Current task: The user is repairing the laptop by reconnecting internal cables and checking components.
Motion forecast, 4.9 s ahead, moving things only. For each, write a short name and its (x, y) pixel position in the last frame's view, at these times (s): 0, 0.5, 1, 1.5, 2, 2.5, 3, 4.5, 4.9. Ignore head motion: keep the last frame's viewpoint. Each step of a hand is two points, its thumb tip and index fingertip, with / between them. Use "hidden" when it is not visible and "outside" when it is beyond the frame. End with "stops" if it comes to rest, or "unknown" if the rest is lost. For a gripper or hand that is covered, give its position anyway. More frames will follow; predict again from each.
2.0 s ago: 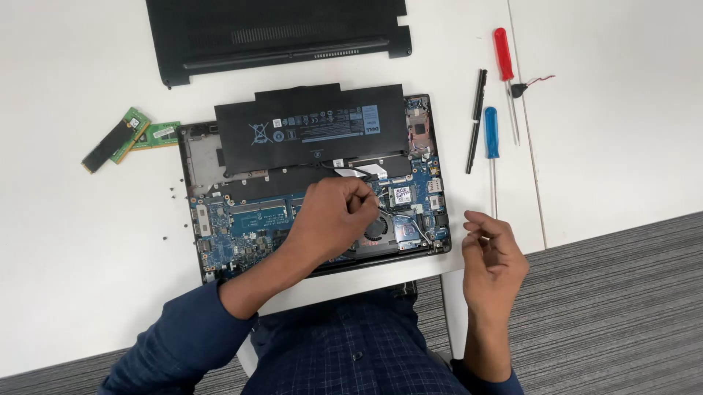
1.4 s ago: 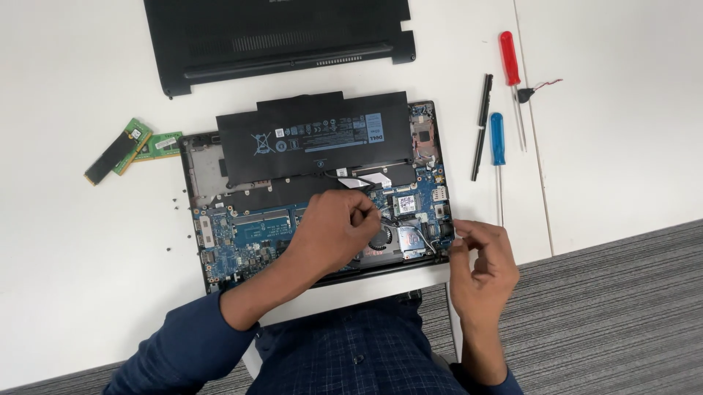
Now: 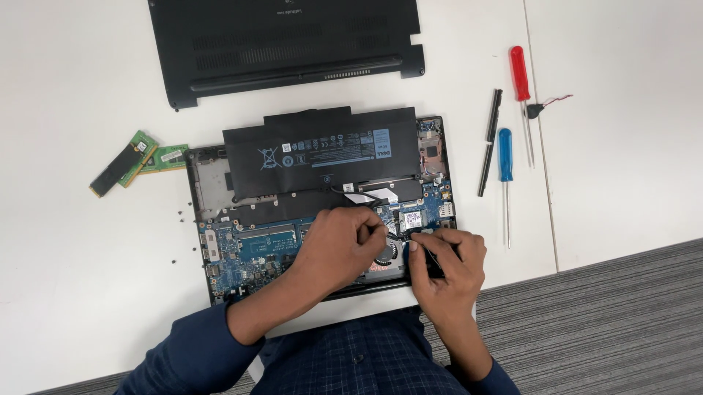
black and white antenna wires: (402, 240) (404, 239) (419, 228) (419, 228) (420, 228) (412, 234) (412, 237) (408, 237) (402, 239)
left hand: (380, 235)/(376, 240) (386, 229)/(387, 215) (400, 229)/(399, 208) (403, 229)/(400, 206) (404, 229)/(399, 207) (396, 226)/(398, 215) (400, 234)/(400, 237) (400, 230)/(397, 234) (396, 237)/(389, 238)
right hand: (413, 243)/(416, 235) (417, 241)/(420, 235) (440, 236)/(443, 232) (441, 236)/(444, 232) (440, 236)/(445, 232) (433, 240)/(437, 235) (434, 243)/(437, 232) (421, 240)/(429, 226) (409, 236)/(414, 231)

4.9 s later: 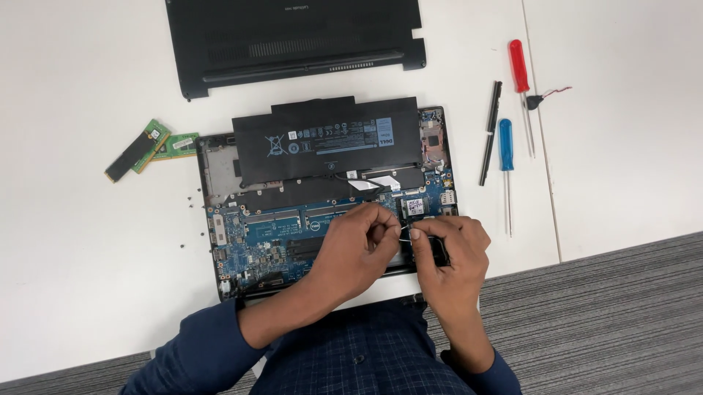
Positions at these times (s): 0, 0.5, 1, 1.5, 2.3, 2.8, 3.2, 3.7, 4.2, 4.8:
black and white antenna wires: (405, 235) (403, 222) stops
left hand: (399, 233)/(393, 234) (395, 214)/(387, 217) (395, 215)/(389, 217) (396, 217)/(391, 217) (395, 214)/(391, 215) (397, 212)/(391, 213) (394, 207)/(388, 207) (397, 212)/(395, 209) (398, 210)/(387, 217) (399, 212)/(395, 205)
right hand: (413, 232)/(418, 226) (410, 210)/(412, 202) (413, 211)/(410, 201) (414, 216)/(413, 205) (413, 211)/(414, 206) (416, 212)/(415, 202) (414, 218)/(416, 210) (412, 224)/(416, 216) stops

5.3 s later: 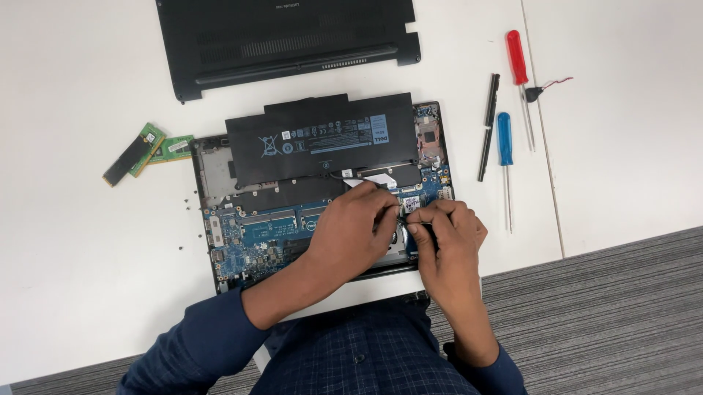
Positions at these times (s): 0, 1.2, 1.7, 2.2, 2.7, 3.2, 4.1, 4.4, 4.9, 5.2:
black and white antenna wires: (403, 221) (404, 222) (408, 218) (406, 222) (413, 224) (418, 224) stops
left hand: (395, 213)/(391, 211) (390, 216)/(380, 218) (392, 222)/(383, 221) (397, 228)/(396, 219) (402, 221)/(403, 228) (401, 221)/(404, 223) (407, 223)/(396, 189) (405, 221)/(395, 188) (401, 219)/(399, 190) (406, 223)/(399, 188)
right hand: (412, 225)/(412, 218) (412, 226)/(415, 219) (418, 221)/(424, 204) (415, 218)/(414, 205) (434, 219)/(434, 207) (436, 233)/(438, 217) (469, 231)/(463, 219) (470, 232)/(467, 220) (458, 243)/(453, 222) (437, 244)/(444, 225)

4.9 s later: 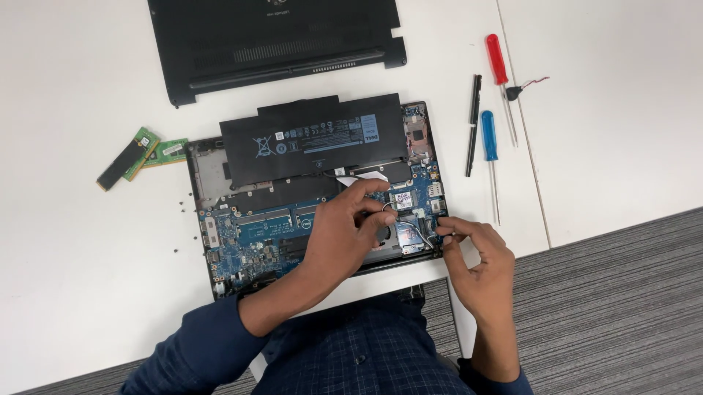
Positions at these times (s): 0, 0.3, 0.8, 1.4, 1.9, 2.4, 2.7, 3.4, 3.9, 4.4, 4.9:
black and white antenna wires: (410, 224) (412, 224) (410, 222) (404, 221) (400, 221) (397, 218) stops
left hand: (392, 217)/(389, 188) (396, 220)/(389, 185) (397, 221)/(394, 191) (397, 216)/(397, 197) (395, 210)/(399, 204) (390, 208)/(391, 204) (387, 205)/(383, 208) (390, 206)/(388, 204) (385, 203)/(377, 206) (386, 202)/(380, 203) (387, 204)/(385, 200)
right hand: (448, 239)/(443, 219) (428, 241)/(434, 222) (416, 233)/(419, 222) (408, 225)/(411, 223) (408, 227)/(410, 219) (400, 227)/(403, 215) (400, 228)/(401, 218) (400, 227)/(404, 220) stops

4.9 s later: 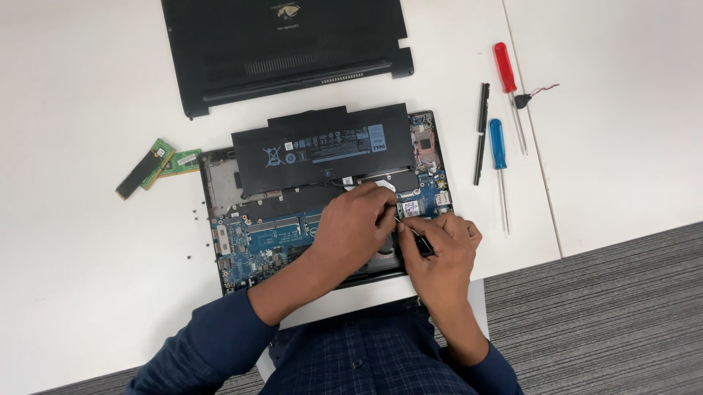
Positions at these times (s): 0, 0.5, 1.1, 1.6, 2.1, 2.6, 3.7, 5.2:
left hand: (392, 210)/(390, 205) (393, 206)/(393, 202) (391, 216)/(397, 200) (393, 216)/(397, 201) (391, 222)/(385, 218) (390, 216)/(384, 216) (390, 216)/(385, 220) (378, 220)/(391, 213)
right hand: (401, 228)/(405, 223) (401, 223)/(404, 218) (403, 225)/(408, 222) (411, 206)/(407, 194) stops

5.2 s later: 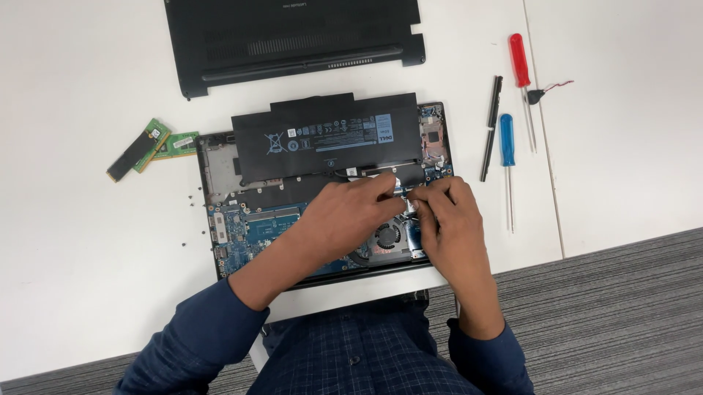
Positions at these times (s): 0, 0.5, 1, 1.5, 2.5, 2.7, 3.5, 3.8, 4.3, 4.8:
left hand: (383, 213)/(396, 206) (382, 212)/(394, 210) (393, 209)/(403, 198) (396, 204)/(405, 196) (394, 210)/(397, 199) (394, 210)/(403, 198) (394, 208)/(397, 197) (394, 209)/(396, 198) (390, 210)/(397, 200) (374, 214)/(390, 204)

